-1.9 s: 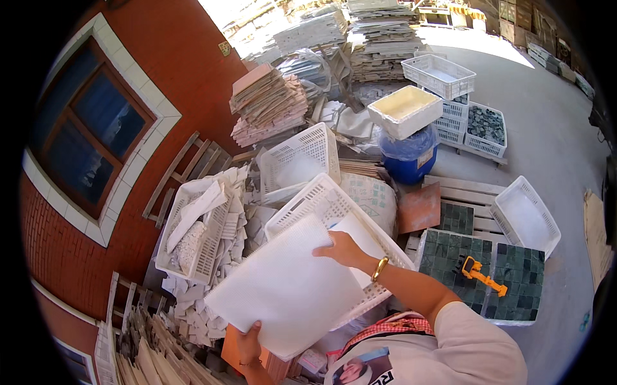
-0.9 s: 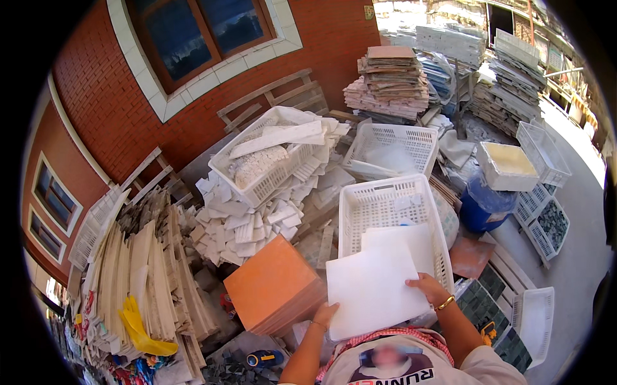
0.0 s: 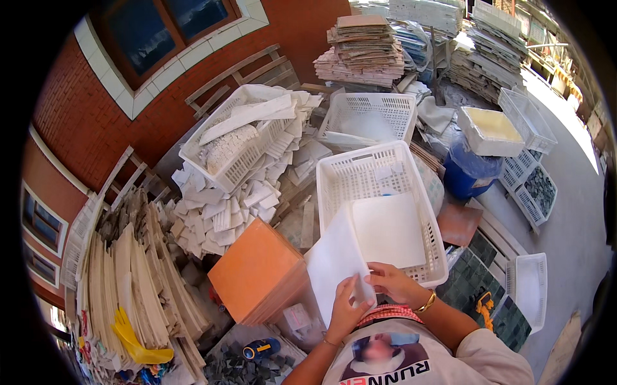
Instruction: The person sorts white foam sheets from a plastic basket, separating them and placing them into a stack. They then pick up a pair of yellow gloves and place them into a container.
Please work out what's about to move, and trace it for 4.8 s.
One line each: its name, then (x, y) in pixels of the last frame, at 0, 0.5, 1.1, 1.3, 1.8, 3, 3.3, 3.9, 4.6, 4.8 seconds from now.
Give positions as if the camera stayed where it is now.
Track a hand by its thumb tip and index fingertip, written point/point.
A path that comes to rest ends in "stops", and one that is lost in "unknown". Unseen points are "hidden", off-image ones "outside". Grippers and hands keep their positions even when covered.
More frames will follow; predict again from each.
stack of white mesh sheets: (338, 262) (331, 229) (338, 266) (339, 266) (336, 271) (332, 279) stops
left hand: (372, 300)/(354, 276) (336, 306)/(349, 272) (330, 296)/(335, 291) (337, 289)/(343, 286) (334, 289)/(341, 285) (328, 291)/(337, 289) (326, 292)/(337, 294) (324, 291)/(334, 294) (331, 290)/(336, 292) (332, 291)/(336, 292)
right hand: (368, 278)/(358, 271) (358, 300)/(349, 270) (354, 317)/(345, 298) (361, 321)/(346, 300) (361, 317)/(343, 296) (353, 298)/(345, 289) (362, 322)/(346, 300) (363, 311)/(351, 302) (363, 315)/(359, 302) (361, 320)/(356, 305)

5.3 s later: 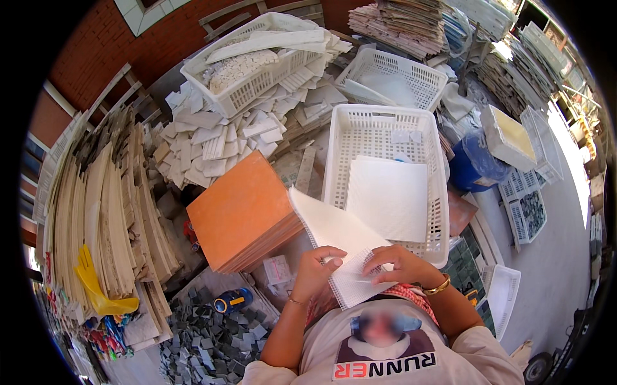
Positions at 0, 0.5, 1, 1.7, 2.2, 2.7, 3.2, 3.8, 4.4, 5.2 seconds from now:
stack of white mesh sheets: (345, 241) (347, 240) (352, 238) (353, 236) (351, 239) (352, 242) (354, 242) stops
left hand: (341, 261)/(344, 256) (342, 263)/(346, 254) (346, 264)/(348, 252) (349, 269)/(348, 253) (349, 271)/(349, 255) (353, 266)/(351, 256) (351, 268)/(351, 256) (333, 261)/(335, 256) (331, 255)/(333, 251) (339, 255)/(342, 253)
right hand: (374, 284)/(370, 273) (378, 271)/(376, 262) (373, 291)/(365, 272) (375, 295)/(365, 271) (377, 272)/(374, 267) (376, 275)/(378, 270) (390, 283)/(375, 275) (400, 249)/(395, 240) (393, 283)/(386, 266) (398, 269)/(397, 265)

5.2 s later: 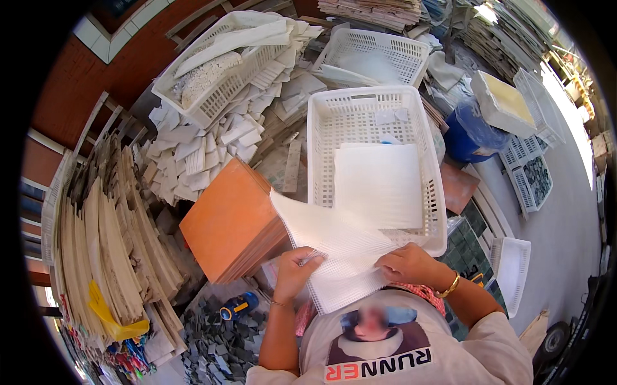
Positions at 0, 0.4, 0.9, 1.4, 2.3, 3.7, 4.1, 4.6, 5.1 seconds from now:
stack of white mesh sheets: (337, 249) (340, 247) (345, 248) (353, 246) (354, 248) (357, 244) (351, 243) stops
left hand: (322, 260)/(325, 257) (327, 254)/(330, 253) (346, 254)/(347, 254) (351, 256)/(351, 259) (351, 261)/(351, 262) (351, 255)/(352, 255) (339, 252)/(347, 257) (346, 255)/(346, 260) (344, 254)/(345, 260)
right hand: (387, 268)/(385, 264) (386, 269)/(378, 259) (372, 271)/(370, 267) (373, 279)/(380, 270) (373, 253)/(389, 256) (383, 259)/(384, 255) (383, 250)/(386, 248) (381, 264)/(383, 252) (373, 301)/(367, 288)

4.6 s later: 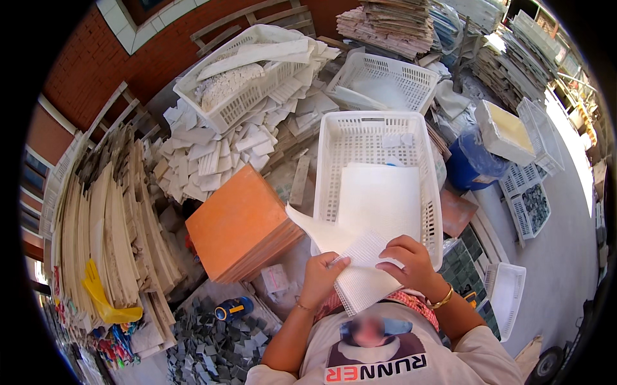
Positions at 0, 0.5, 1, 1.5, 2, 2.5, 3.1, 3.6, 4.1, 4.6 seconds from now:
right hand: (380, 269)/(384, 257) (371, 304)/(365, 291) (384, 260)/(386, 257) (377, 293)/(373, 275) (376, 302)/(369, 287) (364, 304)/(369, 280) (365, 303)/(368, 279) (375, 292)/(370, 281) (378, 281)/(372, 281) (384, 249)/(387, 245)

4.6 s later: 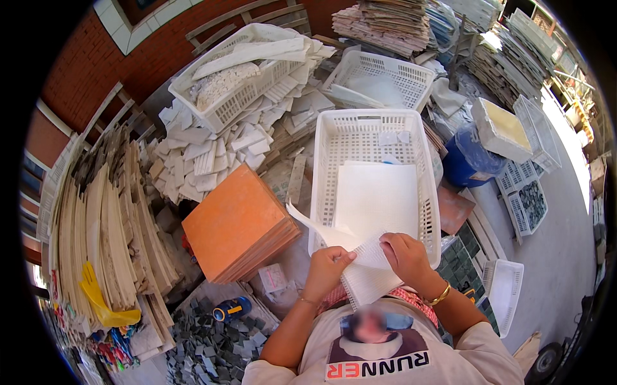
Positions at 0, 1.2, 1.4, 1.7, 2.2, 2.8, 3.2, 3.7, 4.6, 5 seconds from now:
right hand: (382, 247)/(385, 244) (387, 269)/(386, 263) (390, 248)/(393, 244) (380, 292)/(380, 276) (381, 300)/(373, 284) (380, 290)/(376, 281) (378, 289)/(384, 283) (381, 267)/(394, 270) (388, 279)/(388, 271) (394, 246)/(396, 241)

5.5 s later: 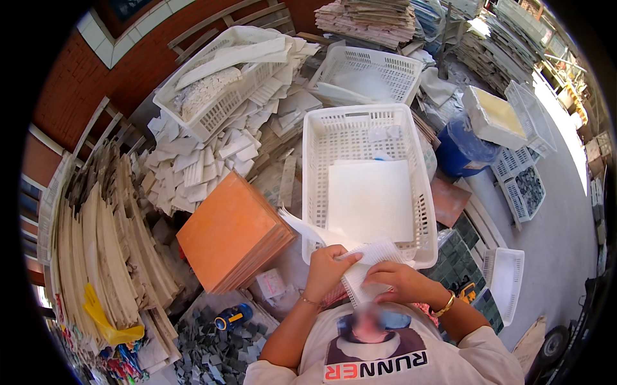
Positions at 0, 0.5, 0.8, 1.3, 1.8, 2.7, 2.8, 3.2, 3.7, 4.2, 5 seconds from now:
left hand: (359, 256)/(348, 262) (358, 257)/(348, 264) (358, 257)/(348, 264) (358, 256)/(348, 264) (358, 260)/(349, 265) (359, 256)/(351, 263) (359, 255)/(352, 262) (358, 258)/(351, 265) (360, 270)/(354, 268) (358, 259)/(351, 265) (358, 266)/(351, 271)
right hand: (377, 302)/(369, 285) (384, 290)/(375, 281) (382, 289)/(374, 283) (377, 290)/(378, 282) (376, 279)/(389, 274) (382, 287)/(378, 278) (382, 289)/(378, 283) (379, 283)/(390, 280) (382, 268)/(393, 269) (381, 285)/(379, 272) (375, 286)/(392, 279)

